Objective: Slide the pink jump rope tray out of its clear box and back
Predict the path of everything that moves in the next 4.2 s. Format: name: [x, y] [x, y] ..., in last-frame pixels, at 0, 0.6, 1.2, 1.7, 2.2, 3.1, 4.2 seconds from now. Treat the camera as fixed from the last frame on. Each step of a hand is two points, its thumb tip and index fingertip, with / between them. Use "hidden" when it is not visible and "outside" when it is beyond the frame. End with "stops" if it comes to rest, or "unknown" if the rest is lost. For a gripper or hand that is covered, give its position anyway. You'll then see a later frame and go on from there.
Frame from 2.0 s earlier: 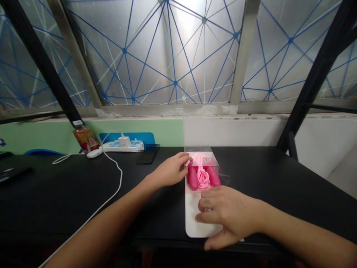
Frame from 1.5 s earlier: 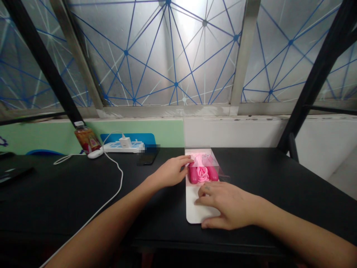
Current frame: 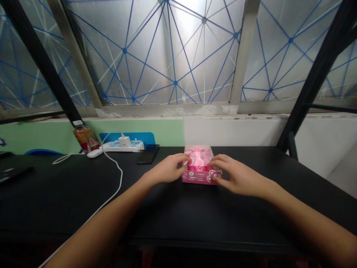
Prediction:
left hand: [187, 167]/[193, 163] [192, 179]/[195, 162] [188, 172]/[194, 162] [188, 169]/[192, 163] [184, 170]/[191, 163] [187, 168]/[191, 163] [189, 167]/[192, 162]
right hand: [216, 180]/[206, 169] [214, 168]/[212, 158] [216, 174]/[210, 165] [215, 170]/[211, 165] [217, 172]/[210, 167] [214, 171]/[210, 166] [212, 187]/[207, 176]

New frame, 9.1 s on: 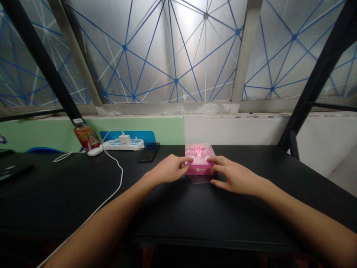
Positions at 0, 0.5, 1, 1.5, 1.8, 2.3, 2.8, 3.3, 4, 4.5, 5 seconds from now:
left hand: [189, 166]/[193, 161] [189, 167]/[193, 161] [189, 167]/[193, 161] [189, 167]/[193, 162] [189, 167]/[194, 162] [192, 169]/[194, 164] [193, 170]/[194, 164] [190, 169]/[193, 164] [192, 167]/[194, 161] [191, 159]/[188, 169] [192, 161]/[193, 163]
right hand: [215, 184]/[214, 177] [214, 183]/[214, 178] [214, 181]/[215, 177] [215, 179]/[214, 176] [215, 177]/[210, 170] [216, 172]/[210, 170] [215, 171]/[210, 171] [217, 171]/[209, 170] [216, 167]/[210, 167] stops

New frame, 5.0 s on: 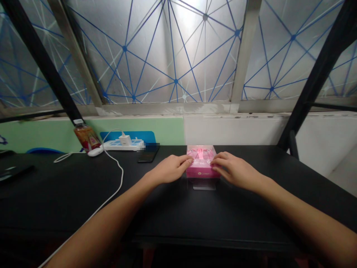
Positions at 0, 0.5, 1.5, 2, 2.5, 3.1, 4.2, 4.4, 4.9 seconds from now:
pink and white cardboard tray: [202, 165] [202, 166] [211, 184] [209, 193] [209, 193] [209, 193] [207, 189] [208, 191] [209, 200]
clear plastic box: [201, 159] [201, 159] [209, 146] [207, 140] [199, 146] [199, 146] [199, 146] [199, 146] [199, 150]
pink jump rope: [201, 156] [200, 157] [217, 165] [216, 171] [207, 184] [207, 181] [205, 177] [204, 177] [204, 184]
left hand: [193, 161]/[194, 163] [192, 163]/[194, 164] [202, 151]/[201, 149] [197, 144]/[198, 144] [197, 174]/[193, 169] [196, 173]/[195, 167] [195, 160]/[194, 155] [190, 155]/[191, 149] [188, 161]/[189, 156]
right hand: [215, 169]/[211, 167] [215, 167]/[210, 162] [237, 217]/[219, 220] [228, 167]/[222, 169] [213, 174]/[210, 168] [212, 170]/[213, 169] [201, 197]/[194, 180] [202, 204]/[195, 183] [204, 211]/[194, 189]

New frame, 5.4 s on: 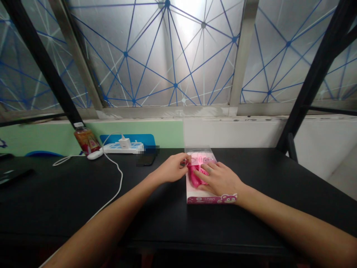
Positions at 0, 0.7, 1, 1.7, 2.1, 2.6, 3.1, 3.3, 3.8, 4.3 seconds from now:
pink and white cardboard tray: [205, 183] [201, 178] [202, 174] [200, 167] stops
pink jump rope: [202, 170] [201, 164] [200, 162] [198, 159] stops
right hand: [199, 187]/[195, 172] [203, 212]/[196, 194] [212, 205]/[199, 190] [213, 175]/[211, 165] [216, 177]/[210, 169] [215, 175]/[208, 174] [211, 188]/[209, 180] [212, 189]/[210, 181] [213, 193]/[204, 175] [212, 177]/[207, 176]

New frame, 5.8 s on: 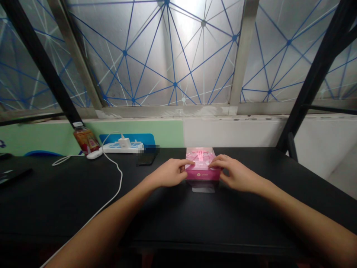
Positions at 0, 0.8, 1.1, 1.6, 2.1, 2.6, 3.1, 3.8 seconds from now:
pink and white cardboard tray: [202, 167] [202, 168] [202, 167] [202, 171] [208, 199] [210, 203] stops
clear plastic box: [201, 161] [202, 162] [202, 161] [202, 159] [202, 152] stops
pink jump rope: [201, 158] [201, 159] [201, 159] [201, 164] [208, 184] [212, 189] [208, 189] [206, 189]
left hand: [186, 173]/[195, 167] [192, 167]/[196, 165] [192, 167]/[196, 164] [192, 168]/[193, 163] [193, 158]/[192, 155] [194, 160]/[192, 157] [197, 179]/[197, 172] [192, 180]/[193, 174]
right hand: [221, 174]/[208, 170] [215, 174]/[210, 168] [216, 169]/[210, 167] [214, 202]/[204, 194] [235, 249]/[210, 250] [223, 175]/[222, 177] [215, 181]/[213, 173] [212, 179]/[209, 172]

